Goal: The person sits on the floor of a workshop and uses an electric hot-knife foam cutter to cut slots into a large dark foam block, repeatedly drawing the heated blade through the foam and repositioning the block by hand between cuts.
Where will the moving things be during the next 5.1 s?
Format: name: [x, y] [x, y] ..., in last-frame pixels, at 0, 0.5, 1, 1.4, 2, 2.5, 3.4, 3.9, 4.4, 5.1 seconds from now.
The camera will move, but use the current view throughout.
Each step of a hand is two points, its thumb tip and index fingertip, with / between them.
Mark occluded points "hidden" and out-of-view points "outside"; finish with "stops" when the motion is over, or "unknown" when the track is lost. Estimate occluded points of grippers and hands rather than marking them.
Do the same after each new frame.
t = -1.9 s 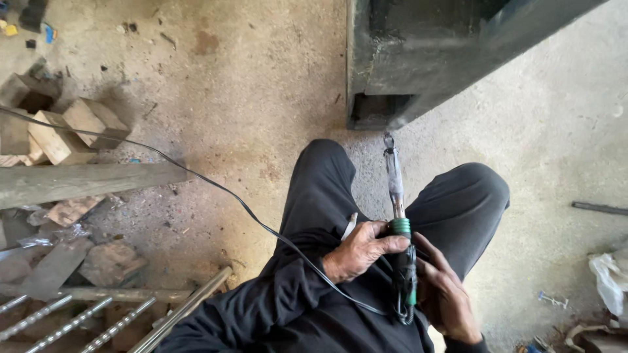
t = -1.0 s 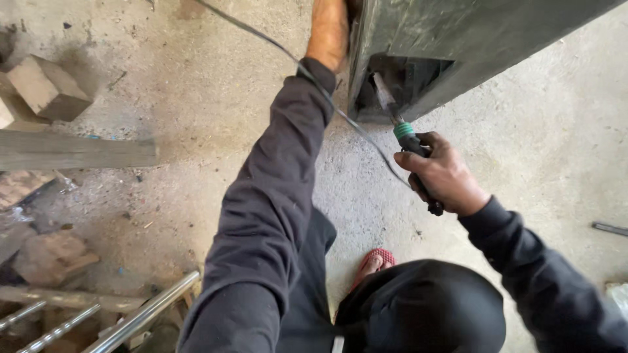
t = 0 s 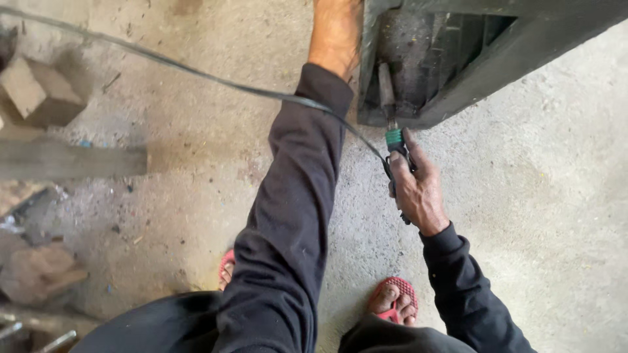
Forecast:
electric hot knife with green and black handle: [394, 135] [389, 143] [391, 149] [381, 153] [385, 150] [383, 151] [382, 152] [388, 157] stops
left hand: outside [307, 81]/[313, 76] [387, 158]/[403, 153] [372, 176]/[395, 169] [393, 156]/[413, 173] [393, 153]/[405, 176] [390, 156]/[405, 173] [403, 161]/[412, 178] stops
right hand: [396, 156]/[406, 130] [387, 166]/[401, 141] [392, 175]/[405, 144] [380, 179]/[400, 142] [383, 174]/[392, 153] [380, 179]/[386, 162] [379, 181]/[397, 145] [387, 181]/[389, 175] [387, 186]/[391, 170] [385, 187]/[390, 175]

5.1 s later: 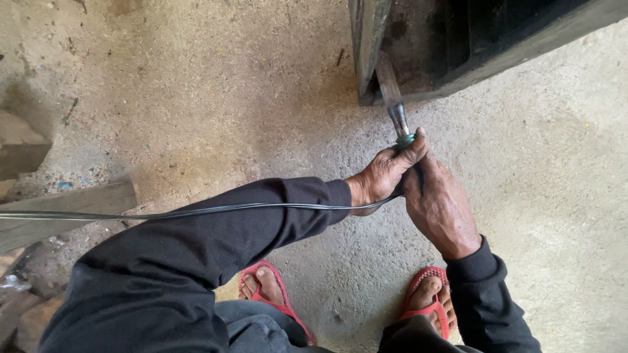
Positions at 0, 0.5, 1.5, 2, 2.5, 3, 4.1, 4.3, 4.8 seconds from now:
electric hot knife with green and black handle: [404, 139] [404, 140] [406, 140] [406, 156] [404, 151] stops
left hand: [421, 140]/[437, 157] [420, 142]/[433, 159] [421, 141]/[435, 161] [428, 163]/[430, 175] [422, 155]/[429, 175] [417, 156]/[429, 165] [418, 156]/[425, 175] [419, 156]/[426, 174] [420, 155]/[430, 172]
right hand: [408, 173]/[411, 156] [408, 173]/[410, 154] [409, 172]/[410, 160] [413, 188]/[418, 160] [408, 182]/[409, 162] stops

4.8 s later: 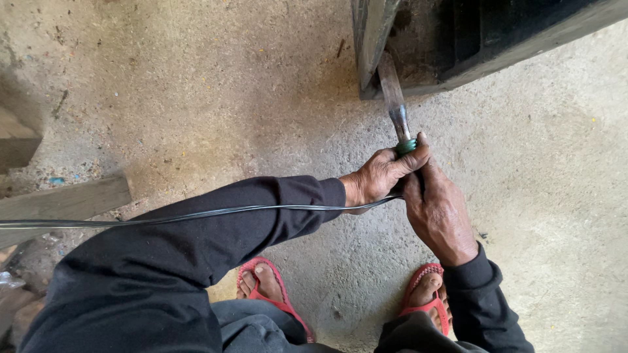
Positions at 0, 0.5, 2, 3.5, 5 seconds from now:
electric hot knife with green and black handle: [405, 143] [406, 144] [407, 152] [408, 151] [423, 140]
left hand: [423, 150]/[432, 167] [423, 151]/[431, 169] [425, 160]/[433, 178] [421, 158]/[436, 172] [441, 143]/[461, 165]
right hand: [409, 177]/[412, 156] [411, 177]/[419, 142] [414, 186]/[414, 165] [413, 184]/[415, 162] [431, 177]/[433, 161]

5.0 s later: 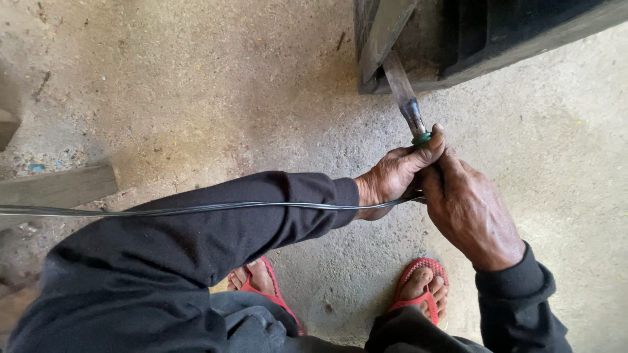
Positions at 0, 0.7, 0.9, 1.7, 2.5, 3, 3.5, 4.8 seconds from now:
electric hot knife with green and black handle: [420, 136] [421, 164] [415, 160] [406, 162] stops
left hand: [438, 139]/[454, 162] [444, 173]/[447, 193] [437, 170]/[442, 187] [422, 168]/[436, 181] [421, 170]/[433, 186] [423, 170]/[437, 187] stops
right hand: [428, 171]/[429, 156] [429, 197]/[433, 167] [424, 193]/[429, 162] [410, 196]/[411, 180] [410, 197]/[413, 170] [412, 195]/[416, 167] [413, 195]/[414, 172] [415, 193]/[415, 179]

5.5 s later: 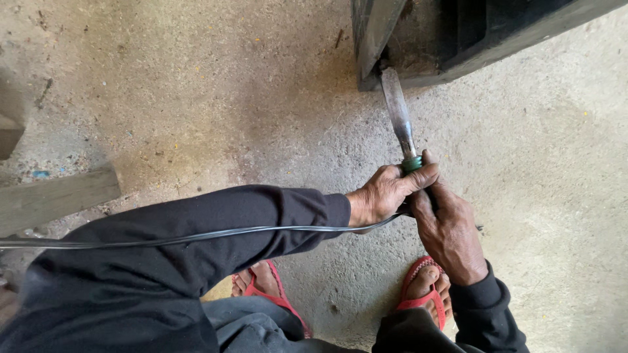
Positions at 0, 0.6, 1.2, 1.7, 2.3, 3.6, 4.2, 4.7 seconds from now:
electric hot knife with green and black handle: [411, 161] [404, 162] [417, 164] [410, 171] [410, 165] [421, 149] stops
left hand: [431, 169]/[436, 185] [421, 171]/[430, 185] [435, 174]/[441, 190] [431, 183]/[436, 196] [426, 171]/[434, 192] [438, 148]/[456, 167] [440, 150]/[457, 169] [441, 153]/[457, 170]
right hand: [417, 192]/[423, 159] [409, 194]/[421, 154] [422, 194]/[426, 164] [418, 201]/[421, 172] [415, 199]/[421, 164] [431, 185]/[433, 170] stops

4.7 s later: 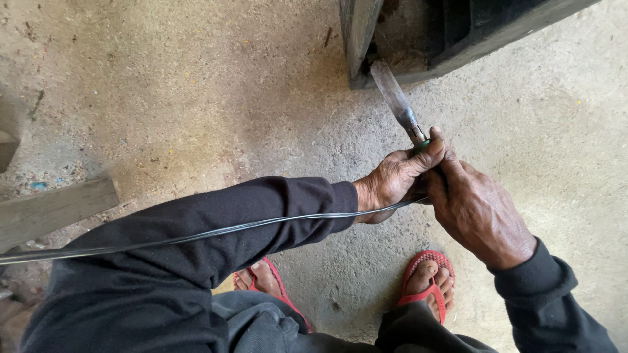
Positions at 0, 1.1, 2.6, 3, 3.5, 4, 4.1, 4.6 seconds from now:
electric hot knife with green and black handle: [420, 143] [412, 166] [413, 167] [414, 167] [416, 167] [427, 172] [426, 174] [416, 170]
left hand: [438, 145]/[455, 161] [432, 178]/[438, 188] [432, 177]/[437, 193] [434, 176]/[437, 198] [435, 175]/[442, 194] [450, 185]/[441, 203] [449, 187]/[441, 206] [433, 181]/[436, 196]
right hand: [431, 180]/[434, 165] [417, 197]/[418, 182] [417, 200]/[424, 165] [419, 200]/[425, 168] [420, 201]/[432, 157] [430, 201]/[439, 166] [431, 204]/[440, 169] [418, 202]/[425, 172]

